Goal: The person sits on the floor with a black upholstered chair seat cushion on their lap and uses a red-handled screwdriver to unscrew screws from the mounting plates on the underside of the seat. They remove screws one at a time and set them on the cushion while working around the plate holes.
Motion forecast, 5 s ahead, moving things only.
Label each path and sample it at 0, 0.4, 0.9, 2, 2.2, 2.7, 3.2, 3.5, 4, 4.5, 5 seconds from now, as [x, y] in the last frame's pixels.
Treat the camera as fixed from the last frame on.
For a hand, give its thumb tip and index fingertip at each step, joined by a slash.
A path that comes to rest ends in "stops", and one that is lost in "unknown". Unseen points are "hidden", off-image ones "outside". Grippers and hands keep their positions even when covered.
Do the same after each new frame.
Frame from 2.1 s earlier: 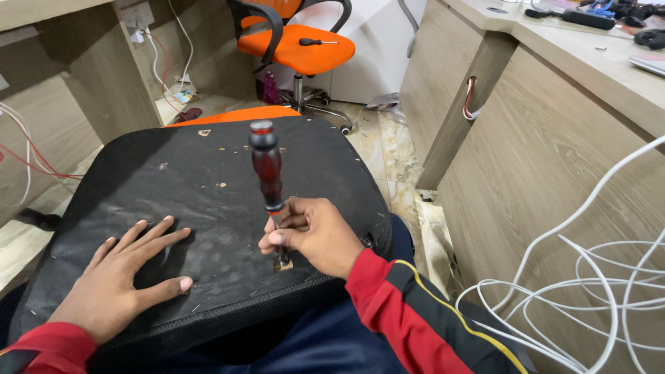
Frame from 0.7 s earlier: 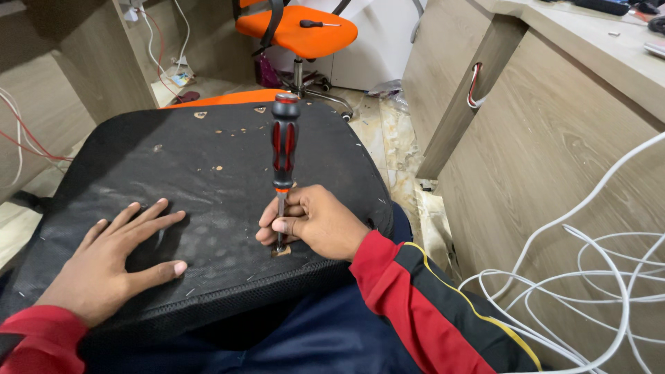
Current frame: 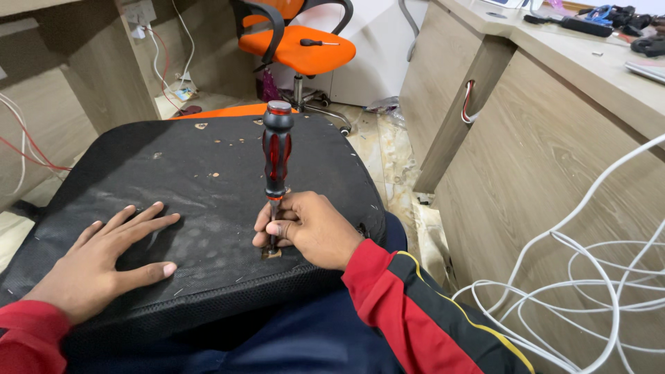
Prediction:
red and black screwdriver: [275, 178] [269, 180] [271, 178] [279, 180] [279, 178] [187, 269] [192, 314] [221, 244] [350, 178] [359, 172] [364, 146]
small metal screw: [272, 250] [275, 249] [276, 245] [284, 248] [285, 251] [285, 247] stops
left hand: [177, 272]/[178, 216] [178, 274]/[179, 214] [173, 287]/[172, 221] [191, 274]/[187, 214] [189, 280]/[186, 220] [170, 288]/[184, 230] [157, 291]/[182, 219] [175, 277]/[183, 220] [168, 266]/[165, 218] [105, 238]/[48, 225] [138, 248]/[110, 212]
right hand: [273, 227]/[260, 228] [269, 228]/[261, 231] [270, 229]/[264, 231] [276, 227]/[275, 232] [275, 226]/[274, 232] [264, 243]/[263, 261] [207, 351]/[215, 280] [249, 274]/[246, 258] [358, 196]/[364, 181] [361, 191]/[373, 183] [363, 166]/[377, 161]

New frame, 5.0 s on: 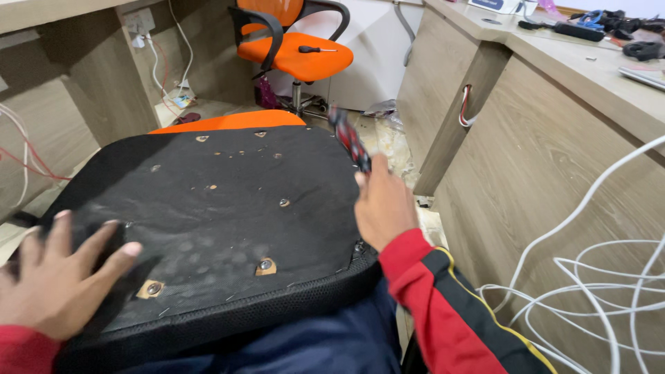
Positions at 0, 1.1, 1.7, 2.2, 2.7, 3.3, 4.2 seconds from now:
red and black screwdriver: [359, 154] [296, 166] [277, 189] [270, 189] [258, 193] [269, 196] [255, 197]
left hand: [131, 262]/[103, 225] [173, 265]/[159, 220] [174, 263]/[160, 222] [174, 262]/[161, 222] [171, 262]/[161, 222] [170, 260]/[160, 226] [169, 256]/[157, 227]
right hand: [359, 174]/[372, 169] [288, 206]/[281, 208] [263, 232]/[264, 228] [263, 235]/[262, 230] [254, 244]/[259, 238] [258, 241]/[244, 244] [261, 246]/[246, 242]

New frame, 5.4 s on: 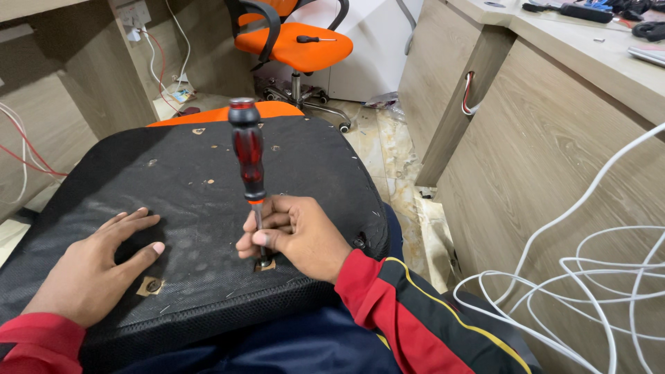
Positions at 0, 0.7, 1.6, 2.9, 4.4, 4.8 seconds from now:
left hand: [159, 250]/[153, 220] [164, 248]/[152, 221] [153, 245]/[151, 222] [148, 247]/[139, 219] stops

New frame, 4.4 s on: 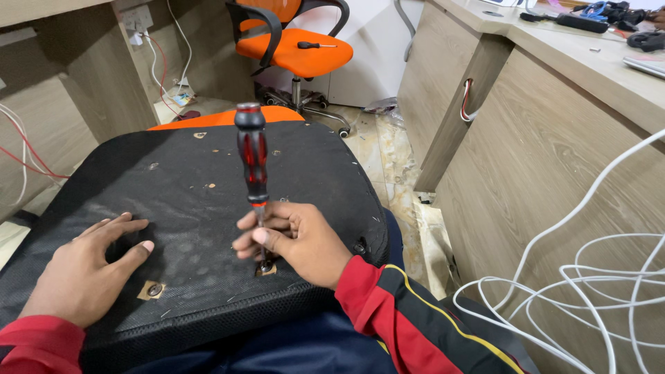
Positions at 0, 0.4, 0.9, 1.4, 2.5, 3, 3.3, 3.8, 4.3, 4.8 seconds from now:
red and black screwdriver: [257, 186] [246, 191] [246, 193] [244, 193] [252, 191] [249, 190] [260, 188] [258, 188] [263, 187] [254, 185]
left hand: [147, 248]/[140, 227] [147, 248]/[141, 226] [144, 247]/[137, 225] [145, 249]/[135, 225] [148, 249]/[134, 217] [148, 249]/[137, 217] [146, 249]/[135, 219] [145, 248]/[122, 211] [145, 249]/[129, 215] [144, 248]/[128, 215]

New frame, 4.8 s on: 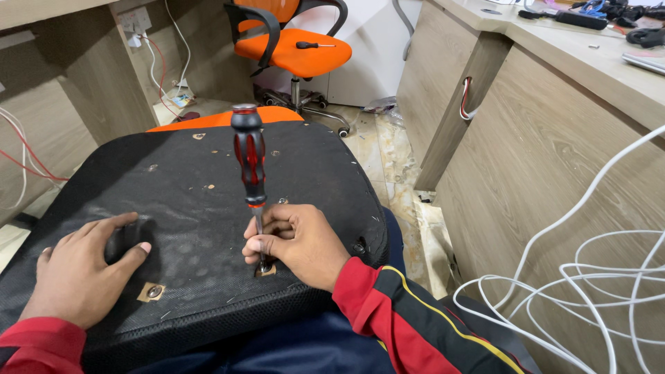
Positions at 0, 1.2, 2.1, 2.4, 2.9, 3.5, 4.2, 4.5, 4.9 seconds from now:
red and black screwdriver: [255, 187] [265, 182] [255, 189] [271, 178] [254, 188] [262, 184] [276, 176] stops
left hand: [145, 251]/[129, 218] [145, 251]/[138, 228] [155, 253]/[149, 228] [156, 252]/[150, 229] [154, 253]/[150, 230] [154, 254]/[150, 231] [220, 284]/[225, 261] [237, 283]/[240, 262] [253, 281]/[257, 266]
right hand: [254, 239]/[250, 236] [255, 235]/[254, 232] [254, 240]/[251, 238] [258, 232]/[256, 228] [253, 241]/[250, 237] [253, 239]/[252, 232] [260, 227]/[257, 224] stops

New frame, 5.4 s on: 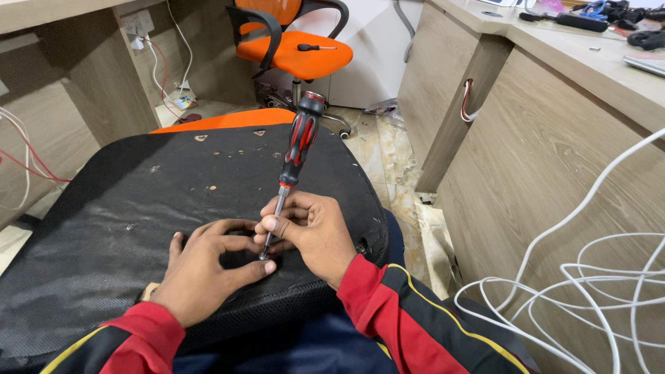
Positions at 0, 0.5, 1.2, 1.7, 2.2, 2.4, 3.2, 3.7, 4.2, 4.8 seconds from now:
red and black screwdriver: [291, 171] [291, 170] [242, 229] [268, 206] [265, 229] [263, 236] [265, 232] [261, 242] stops
small metal screw: [264, 257] [258, 257] [165, 237] stops
left hand: [276, 269]/[263, 251] [254, 256]/[252, 253] [182, 240]/[177, 236] [183, 239]/[178, 229] stops
right hand: [268, 217]/[265, 215] [267, 217]/[266, 215] [248, 260]/[252, 245] [260, 240]/[259, 222] [260, 259]/[257, 242] [260, 263]/[256, 248] [246, 238]/[244, 237] [244, 262]/[257, 257] [247, 272]/[257, 253] [248, 283]/[250, 224]

